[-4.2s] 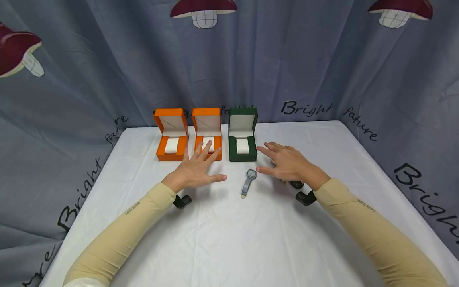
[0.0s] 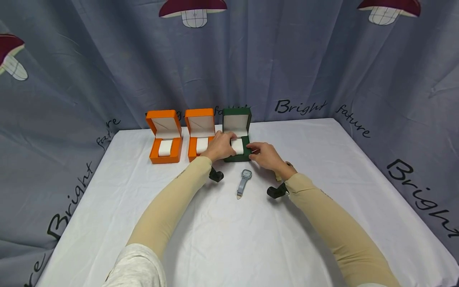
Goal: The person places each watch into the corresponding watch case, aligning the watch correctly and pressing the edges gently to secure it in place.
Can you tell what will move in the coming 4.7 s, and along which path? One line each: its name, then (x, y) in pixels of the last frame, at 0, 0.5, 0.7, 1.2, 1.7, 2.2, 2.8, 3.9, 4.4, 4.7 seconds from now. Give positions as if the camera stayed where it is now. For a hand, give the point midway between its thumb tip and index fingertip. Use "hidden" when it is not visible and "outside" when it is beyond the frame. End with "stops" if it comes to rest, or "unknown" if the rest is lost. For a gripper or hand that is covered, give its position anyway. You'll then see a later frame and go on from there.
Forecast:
white watch cushion: (237, 146) (237, 146) (237, 146) (237, 146) (237, 144) (236, 140) (235, 141) (235, 155) (233, 160) (232, 160)
left hand: (242, 146) (243, 146) (243, 146) (243, 146) (243, 143) (242, 140) (241, 140) (241, 155) (240, 161) (238, 161)

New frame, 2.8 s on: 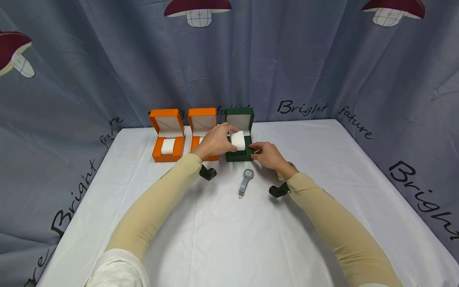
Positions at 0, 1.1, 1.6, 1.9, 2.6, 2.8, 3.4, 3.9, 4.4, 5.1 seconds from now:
white watch cushion: (238, 140) (238, 154) (236, 159) (235, 159) (233, 159) (232, 160) (233, 161) (234, 160) (236, 161) (241, 163)
blue-grey digital watch: (247, 179) (247, 179) (247, 179) (247, 179) (247, 179) (246, 178) (246, 178) (247, 173) (254, 164) (256, 162)
left hand: (244, 140) (244, 155) (243, 161) (241, 160) (239, 160) (239, 161) (239, 162) (240, 161) (242, 161) (246, 164)
right hand: (257, 151) (256, 150) (257, 149) (257, 153) (252, 173) (252, 175) (250, 181) (256, 177) (260, 167) (258, 159)

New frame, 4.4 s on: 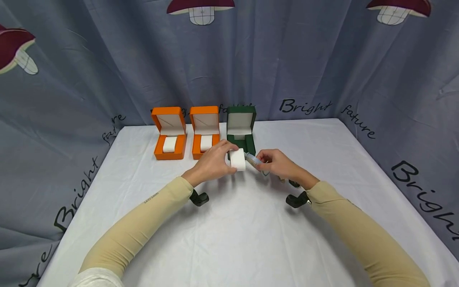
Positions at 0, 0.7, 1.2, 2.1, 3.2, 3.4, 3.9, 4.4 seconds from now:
right hand: (261, 166) (259, 157) (259, 156) (261, 156) (259, 163) (259, 163) (260, 160) (260, 164)

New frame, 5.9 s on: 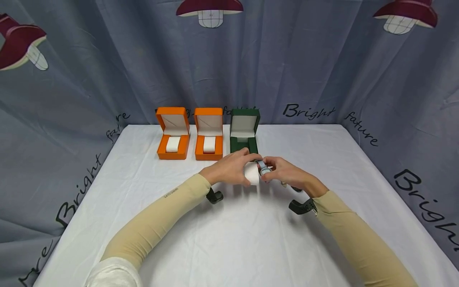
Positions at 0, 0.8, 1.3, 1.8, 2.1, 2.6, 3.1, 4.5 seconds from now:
white watch cushion: (252, 173) (252, 170) (252, 168) (249, 161) (249, 159) (250, 159) stops
blue-grey digital watch: (264, 168) (261, 166) (259, 166) (256, 159) (258, 157) (259, 156) stops
left hand: (263, 171) (263, 169) (261, 168) (259, 161) (259, 159) (260, 158) stops
right hand: (265, 173) (264, 170) (268, 168) (263, 165) (264, 164) (266, 167) (265, 164) (266, 161)

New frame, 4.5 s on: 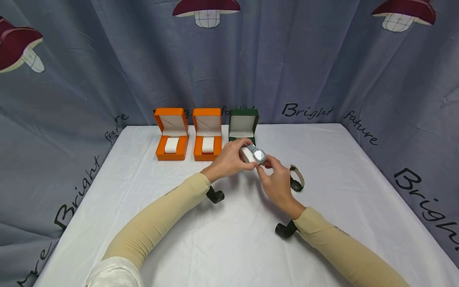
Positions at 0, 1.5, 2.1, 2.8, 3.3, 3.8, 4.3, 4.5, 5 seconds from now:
blue-grey digital watch: (258, 154) (256, 154) (256, 158) (256, 165) stops

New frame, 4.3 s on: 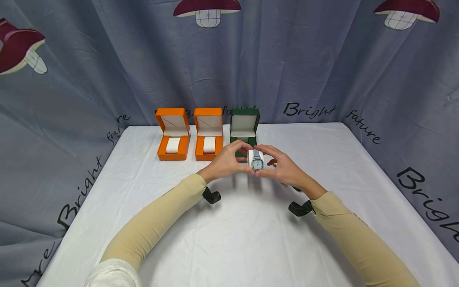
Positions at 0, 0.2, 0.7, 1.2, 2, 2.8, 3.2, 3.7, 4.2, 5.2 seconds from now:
white watch cushion: (255, 159) (256, 159) (255, 159) (255, 159) (252, 156) (254, 158) (253, 158) (253, 158) (252, 155) (247, 144)
blue-grey digital watch: (257, 163) (258, 163) (258, 162) (258, 162) (255, 160) (256, 159) (255, 159) (255, 158) (253, 155) (247, 144)
left hand: (260, 160) (260, 161) (260, 161) (260, 161) (257, 158) (259, 161) (258, 161) (258, 159) (257, 156) (251, 143)
right hand: (260, 159) (261, 160) (260, 160) (260, 161) (258, 157) (257, 160) (256, 159) (259, 158) (258, 156) (252, 144)

